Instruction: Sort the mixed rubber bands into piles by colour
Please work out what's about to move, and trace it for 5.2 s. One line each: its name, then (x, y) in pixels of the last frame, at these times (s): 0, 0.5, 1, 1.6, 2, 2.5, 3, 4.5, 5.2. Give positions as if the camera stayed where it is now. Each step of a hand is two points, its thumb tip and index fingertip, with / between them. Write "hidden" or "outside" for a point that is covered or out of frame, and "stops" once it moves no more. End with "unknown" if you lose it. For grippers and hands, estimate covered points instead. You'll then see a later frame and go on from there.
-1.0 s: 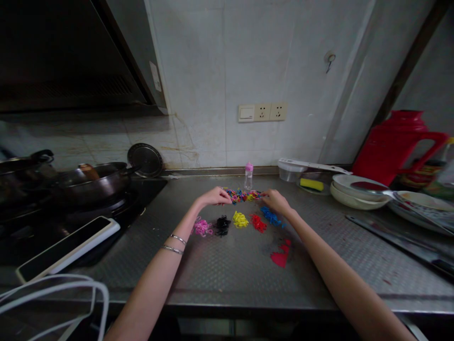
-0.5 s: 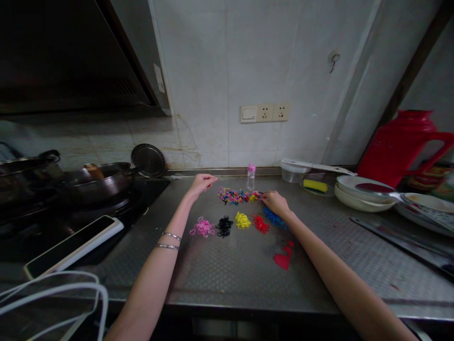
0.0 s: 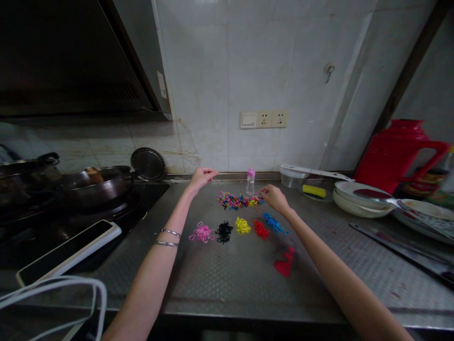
pink rubber band: (260, 196) (212, 216) hidden hidden hidden hidden hidden hidden hidden
left hand: (219, 174)/(218, 177) (218, 181)/(217, 183) (216, 198)/(216, 199) (221, 203)/(222, 202) (220, 202)/(222, 203) (222, 203)/(222, 204) (220, 199)/(219, 200) (215, 190)/(213, 193) (219, 197)/(218, 202)
right hand: (263, 195)/(261, 195) (215, 216)/(212, 217) (236, 209)/(233, 210) (271, 199)/(268, 199) (268, 199)/(264, 199) (267, 201)/(263, 201) (269, 203)/(266, 203) (267, 201)/(263, 199) (267, 201)/(262, 200)

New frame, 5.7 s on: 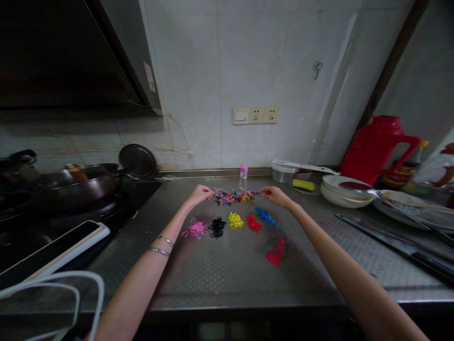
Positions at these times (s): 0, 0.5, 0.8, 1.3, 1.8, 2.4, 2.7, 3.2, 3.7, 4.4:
yellow rubber band: hidden (261, 198) (261, 200) (261, 203) (263, 202) (268, 202) (268, 201) (251, 200) (231, 206) hidden
black rubber band: hidden hidden hidden hidden hidden (217, 203) (222, 206) (216, 214) hidden hidden
left hand: (215, 192)/(213, 197) (217, 201)/(216, 202) (218, 205)/(219, 205) (218, 204)/(219, 205) (216, 204)/(218, 205) (216, 204)/(217, 205) (221, 206)/(222, 208) (216, 213)/(217, 215) (214, 205)/(214, 207) (220, 203)/(221, 204)
right hand: (266, 196)/(260, 195) (265, 202)/(260, 200) (266, 202)/(261, 201) (268, 207)/(261, 205) (270, 206)/(263, 203) (273, 204)/(268, 199) (272, 204)/(267, 198) (256, 204)/(250, 197) (239, 214)/(229, 209) (249, 195)/(245, 189)

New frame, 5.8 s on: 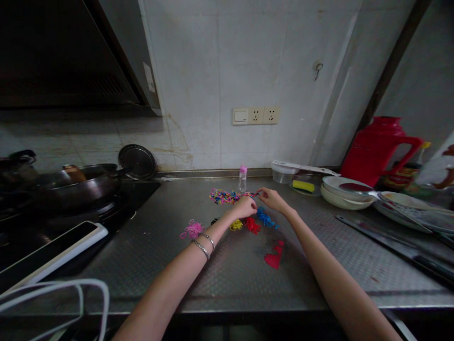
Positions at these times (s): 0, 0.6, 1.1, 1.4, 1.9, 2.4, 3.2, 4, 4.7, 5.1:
black rubber band: hidden hidden hidden hidden hidden hidden (229, 204) (234, 204) (220, 221) hidden
left hand: (255, 211)/(257, 211) (220, 195)/(219, 198) (212, 199)/(211, 201) (210, 200)/(209, 203) (210, 202)/(210, 205) (213, 203)/(213, 206) (228, 205)/(229, 206) (234, 203)/(236, 204) (219, 219)/(221, 220) (214, 204)/(214, 205)
right hand: (261, 197)/(256, 193) (252, 202)/(248, 201) (239, 206)/(233, 204) (240, 206)/(233, 204) (264, 204)/(257, 200) (267, 205)/(261, 201) (271, 205)/(265, 203) (268, 206)/(263, 205) (268, 207)/(262, 205) (262, 202)/(257, 200)

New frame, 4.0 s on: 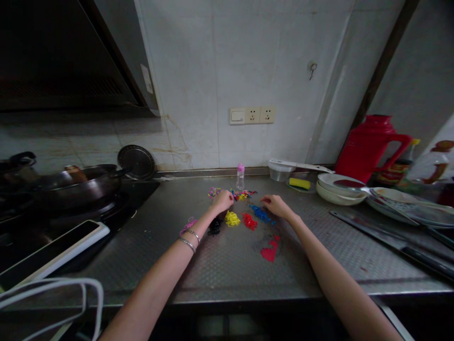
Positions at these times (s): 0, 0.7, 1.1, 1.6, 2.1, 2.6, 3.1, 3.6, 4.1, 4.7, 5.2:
black rubber band: (232, 202) (218, 218) hidden hidden hidden hidden hidden hidden hidden hidden hidden
blue rubber band: hidden hidden hidden hidden hidden hidden (243, 196) (245, 203) (249, 204) (250, 205) (254, 204)
left hand: (232, 201)/(234, 202) (218, 216)/(219, 217) (213, 202)/(213, 203) (212, 200)/(212, 201) (211, 201)/(212, 202) (211, 202)/(212, 203) (210, 203)/(212, 203) (205, 198)/(205, 198) (210, 196)/(209, 196) (210, 195)/(209, 195) (213, 193)/(213, 193)
right hand: (266, 203)/(260, 202) (265, 204)/(260, 202) (260, 199)/(255, 198) (247, 199)/(245, 197) (248, 197)/(245, 197) (250, 195)/(247, 193) (246, 201)/(241, 197) (247, 206)/(239, 203) (254, 208)/(248, 206) (256, 209)/(250, 207) (262, 209)/(256, 206)

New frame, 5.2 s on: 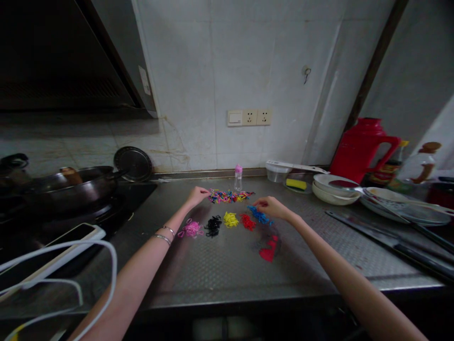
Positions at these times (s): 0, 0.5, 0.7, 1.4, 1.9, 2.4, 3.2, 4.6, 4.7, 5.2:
yellow rubber band: (211, 194) (232, 216) (231, 217) hidden hidden hidden hidden hidden hidden hidden
pink rubber band: hidden hidden hidden hidden hidden hidden (206, 199) (206, 197) (205, 197) (191, 211)
left hand: (211, 194)/(211, 194) (231, 216)/(233, 216) (231, 218)/(232, 217) (209, 197)/(204, 192) (210, 198)/(207, 194) (211, 200)/(209, 197) (205, 201)/(206, 200) (206, 197)/(206, 198) (204, 197)/(205, 198) (190, 210)/(190, 212)
right hand: (260, 209)/(254, 207) (262, 205)/(257, 203) (262, 204)/(258, 202) (249, 198)/(250, 195) (250, 197)/(249, 197) (255, 196)/(254, 197) (260, 205)/(257, 203) (261, 206)/(257, 206) stops

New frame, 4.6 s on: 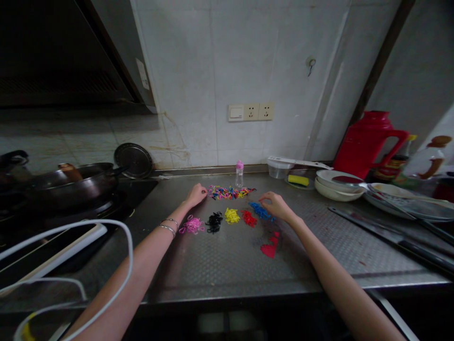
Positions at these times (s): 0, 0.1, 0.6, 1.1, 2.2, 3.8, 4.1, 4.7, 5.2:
pink rubber band: (207, 193) (206, 193) (192, 207) (193, 219) hidden hidden hidden hidden hidden
black rubber band: hidden hidden hidden hidden hidden hidden (213, 198) (213, 197) (213, 210)
left hand: (206, 193)/(207, 194) (205, 193)/(205, 194) (190, 207)/(191, 208) (191, 218)/(193, 219) (206, 186)/(207, 187) (212, 199)/(212, 197) (213, 199)/(216, 197) (213, 198)/(213, 200) (213, 209)/(214, 211)
right hand: (263, 202)/(259, 202) (263, 203)/(259, 202) (262, 204)/(258, 203) (262, 204)/(258, 203) (255, 201)/(252, 198) (235, 199)/(234, 200) (234, 205)/(232, 206) (241, 200)/(237, 202) (249, 196)/(248, 196)

